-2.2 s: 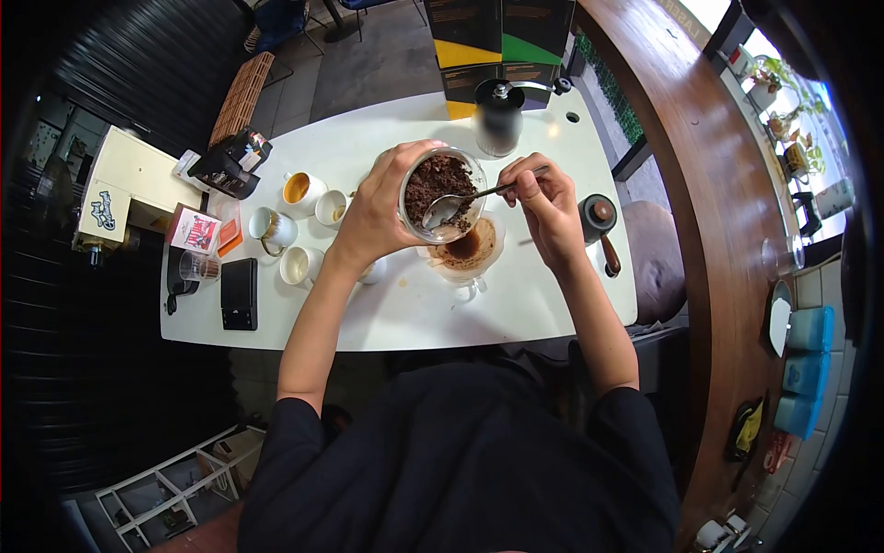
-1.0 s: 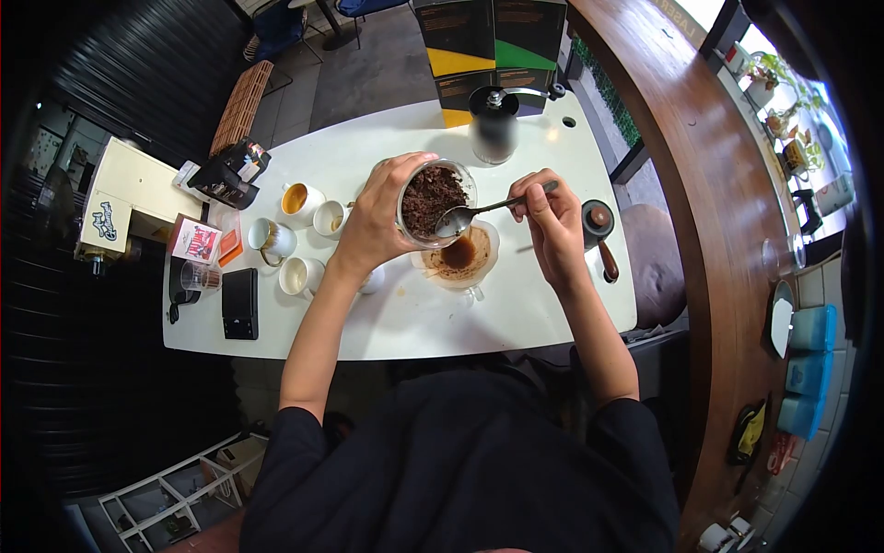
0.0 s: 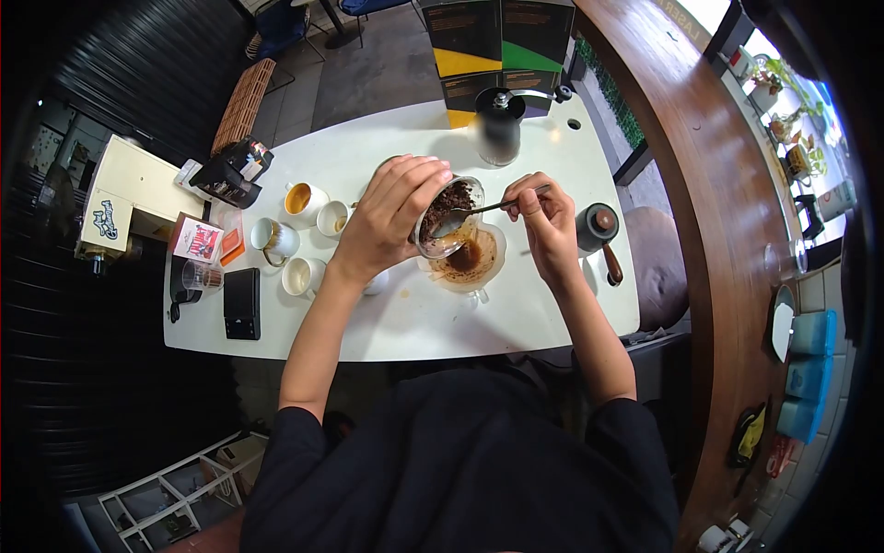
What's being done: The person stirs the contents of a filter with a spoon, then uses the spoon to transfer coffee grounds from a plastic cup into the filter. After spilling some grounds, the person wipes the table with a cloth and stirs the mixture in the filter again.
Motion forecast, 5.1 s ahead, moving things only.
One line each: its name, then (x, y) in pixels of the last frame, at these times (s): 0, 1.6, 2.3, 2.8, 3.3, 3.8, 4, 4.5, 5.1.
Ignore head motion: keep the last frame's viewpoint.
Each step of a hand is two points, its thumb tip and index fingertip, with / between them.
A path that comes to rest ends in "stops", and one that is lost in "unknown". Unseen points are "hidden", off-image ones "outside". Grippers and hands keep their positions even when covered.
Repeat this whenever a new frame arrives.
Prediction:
clear plastic cup of coffee grounds: (446, 216) (454, 222) (450, 223) (453, 224) (453, 227) (451, 225) (453, 225) (435, 217) (338, 230)
metal spoon: (486, 209) (495, 213) (492, 215) (492, 215) (493, 217) (493, 215) (494, 214) (490, 217) (499, 235)
left hand: (451, 240)/(451, 175) (449, 241)/(466, 189) (452, 237)/(461, 191) (448, 234)/(464, 193) (449, 235)/(465, 196) (448, 232)/(467, 195) (448, 229)/(466, 194) (454, 244)/(426, 172) (385, 259)/(316, 194)
right hand: (522, 190)/(509, 198) (530, 199)/(517, 207) (526, 202)/(515, 210) (527, 202)/(515, 210) (526, 204)/(517, 213) (527, 201)/(516, 211) (528, 201)/(517, 210) (532, 205)/(519, 212) (497, 240)/(498, 236)

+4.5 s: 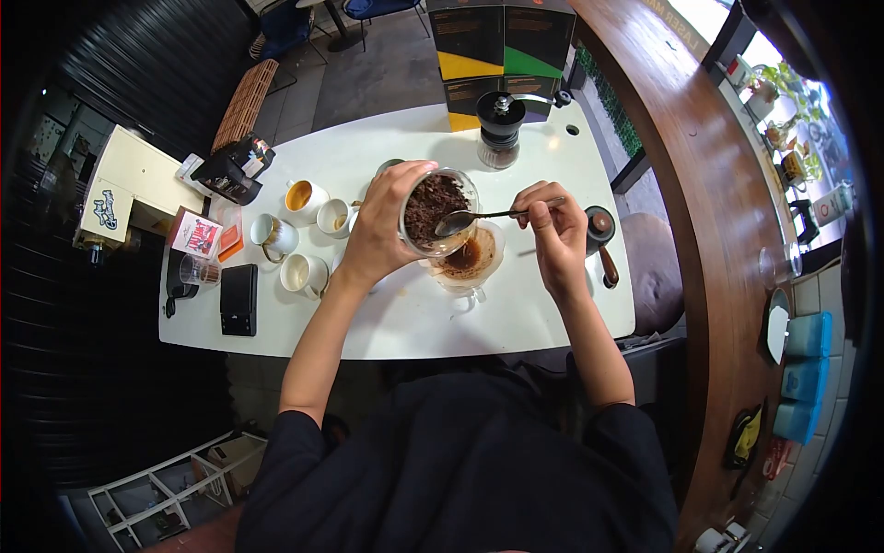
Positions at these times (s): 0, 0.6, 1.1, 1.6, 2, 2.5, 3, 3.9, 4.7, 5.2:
clear plastic cup of coffee grounds: (438, 212) (341, 222) (215, 306) (174, 315) (155, 328) (164, 323) (171, 317) (177, 311) stops
metal spoon: (490, 214) (492, 232) (475, 247) (482, 247) (491, 246) stops
left hand: (455, 238)/(431, 166) (388, 252)/(321, 186) (236, 319)/(194, 282) (185, 325)/(161, 297) (164, 331)/(145, 317) (171, 316)/(154, 318) (177, 311)/(162, 315) (183, 323)/(165, 331) (343, 293)/(304, 245) (369, 279)/(337, 246)
right hand: (533, 201)/(520, 208) (498, 235)/(499, 232) (486, 241)/(489, 237) (502, 235)/(512, 231) (315, 308)/(315, 299) (197, 368)/(196, 364) (198, 359)/(197, 356) (213, 346)/(212, 342) (376, 236)/(339, 220) (379, 224)/(336, 215)

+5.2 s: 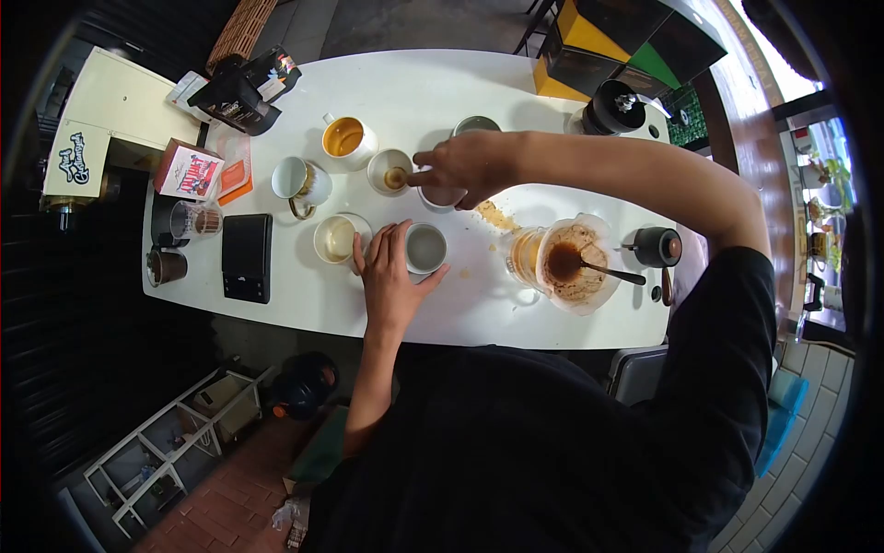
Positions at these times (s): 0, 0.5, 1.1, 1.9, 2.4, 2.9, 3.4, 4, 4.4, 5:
teal cup with white interior: (438, 195) (571, 172) (564, 152) (404, 105) (395, 124) stops
pale blue mug with gold handle: (423, 249) (410, 246) (401, 247) stops
white mug with gray interior: (475, 129) (475, 129) (475, 129) (475, 129) (475, 129) (475, 129) (493, 138) (520, 117) stops
left hand: (443, 266)/(409, 222) (428, 264)/(395, 223) (425, 264)/(384, 223) (422, 260)/(376, 224) (422, 261)/(377, 224) (422, 261)/(378, 223) (422, 261)/(379, 223) (456, 294)/(414, 256) (519, 291)/(520, 254) (522, 289)/(517, 252)
right hand: (470, 205)/(412, 180) (593, 189)/(554, 143) (584, 168)/(549, 123) (422, 116)/(378, 86) (415, 135)/(366, 108) (494, 136)/(430, 112) (520, 147)/(468, 140) (567, 83)/(510, 50) (759, 369)/(764, 365) (559, 302)/(558, 292)

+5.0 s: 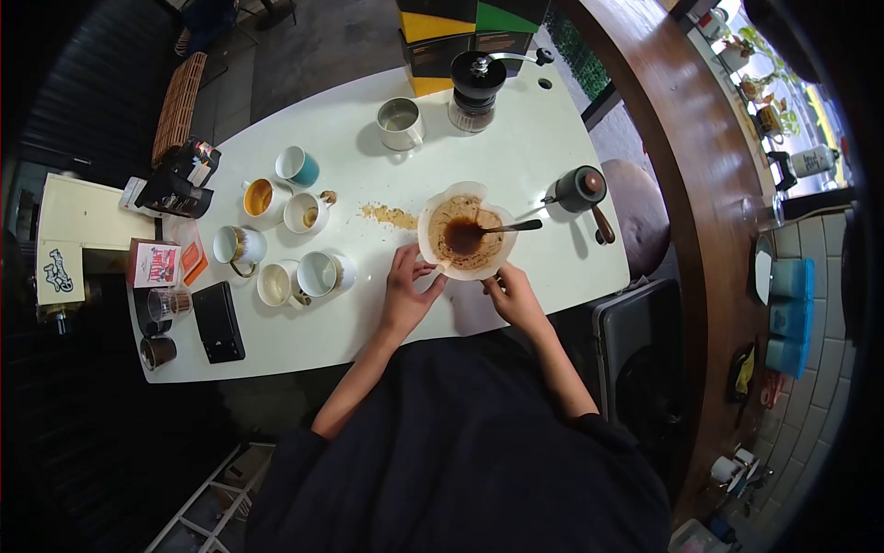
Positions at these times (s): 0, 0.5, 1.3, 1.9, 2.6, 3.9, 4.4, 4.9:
glass carafe with dripper and paper filter: (464, 236) (524, 224) stops
yellow-green cloth with dark edging: (742, 375) (742, 375) (742, 375) (743, 366) (459, 337) (352, 203) (359, 247) (383, 182)
left hand: (443, 277)/(426, 245) (496, 268)/(480, 233) (465, 343)/(470, 344) (526, 349)/(525, 356) (329, 323)/(328, 323) (333, 285)/(292, 266) stops
right hand: (482, 277)/(478, 268) (534, 265)/(528, 266) (631, 409)/(652, 389) (736, 374)/(745, 368) (498, 316)/(459, 307) (356, 207)/(349, 200) (364, 259)/(350, 245) (382, 172)/(383, 176)

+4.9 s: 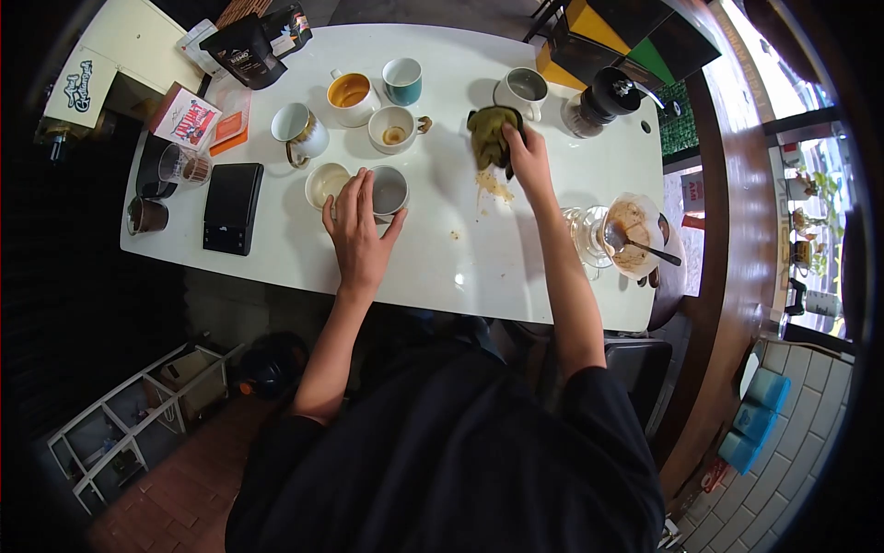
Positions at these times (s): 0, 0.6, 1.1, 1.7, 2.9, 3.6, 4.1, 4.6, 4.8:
yellow-green cloth with dark edging: (493, 137) (448, 128) (456, 186) (516, 147) (507, 160) (494, 204) (474, 229) (445, 284) (380, 365)
left hand: (401, 212)/(371, 172) (400, 210)/(370, 171) (400, 211)/(371, 171) (402, 210)/(373, 173) (421, 268)/(364, 227) (457, 371)/(420, 360) (435, 400)/(402, 391) (403, 420)/(369, 411) (395, 426)/(363, 418)
right hand: (500, 127)/(494, 132) (460, 130)/(448, 117) (474, 187)/(461, 173) (510, 156)/(511, 139) (513, 177)/(507, 155) (501, 215)/(488, 191) (485, 239)/(471, 216) (461, 287)/(443, 266) (392, 354)/(386, 346)

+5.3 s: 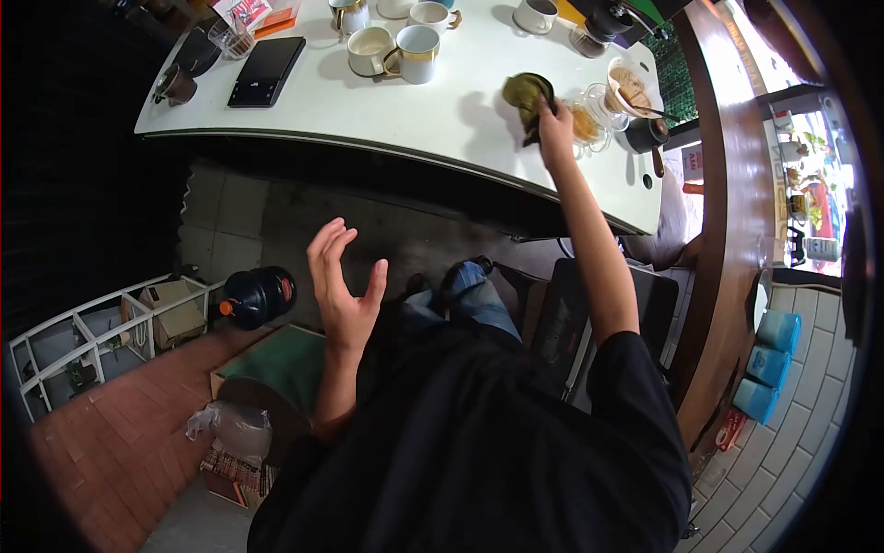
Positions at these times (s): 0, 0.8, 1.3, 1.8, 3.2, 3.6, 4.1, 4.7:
yellow-green cloth with dark edging: (528, 101) (399, 202) (542, 93) (502, 97) (509, 208) (701, 337) (712, 391) (712, 391)
left hand: (380, 260)/(352, 231) (392, 250)/(367, 220) (459, 196)/(442, 162) (458, 173)/(443, 143) (455, 200)/(443, 167) (639, 244)/(651, 225) (692, 277)/(698, 262) (590, 119)/(579, 86)
right hand: (540, 95)/(531, 96) (415, 187)/(418, 183) (554, 106)/(556, 96) (513, 104)/(513, 94) (541, 196)/(525, 187) (723, 353)/(722, 333) (738, 419)/(745, 423) (622, 153)/(618, 151)

